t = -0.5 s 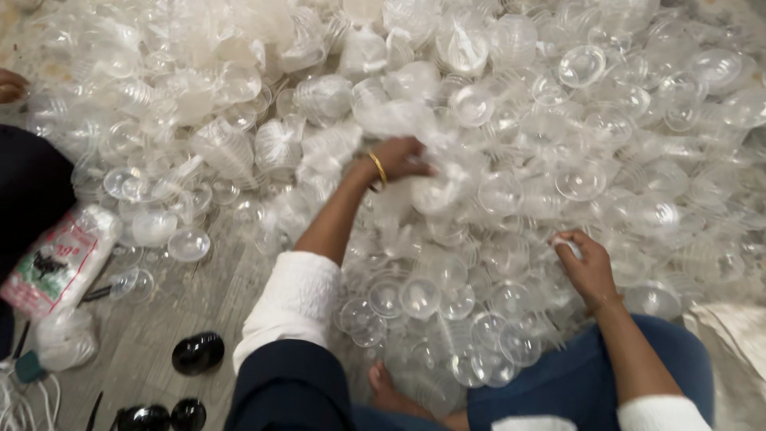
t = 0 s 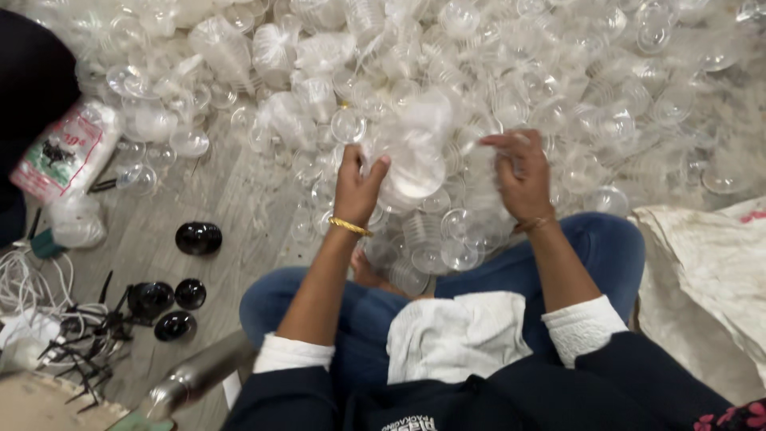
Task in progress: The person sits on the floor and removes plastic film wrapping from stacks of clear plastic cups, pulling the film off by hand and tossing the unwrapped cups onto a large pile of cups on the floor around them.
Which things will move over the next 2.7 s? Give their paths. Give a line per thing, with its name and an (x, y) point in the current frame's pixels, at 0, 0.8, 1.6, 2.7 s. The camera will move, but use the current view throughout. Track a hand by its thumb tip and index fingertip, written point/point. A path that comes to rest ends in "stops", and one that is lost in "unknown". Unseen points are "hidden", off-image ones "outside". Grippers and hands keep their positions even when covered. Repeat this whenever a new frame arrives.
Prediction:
clear plastic film wrapper: (419, 134) (423, 132) (416, 141) (510, 288)
left hand: (388, 158)/(376, 149) (432, 186)/(399, 136) (402, 171)/(412, 164) (440, 199)/(457, 193)
right hand: (505, 164)/(491, 151) (450, 163)/(458, 159) (444, 184)/(442, 169) (502, 230)/(486, 232)

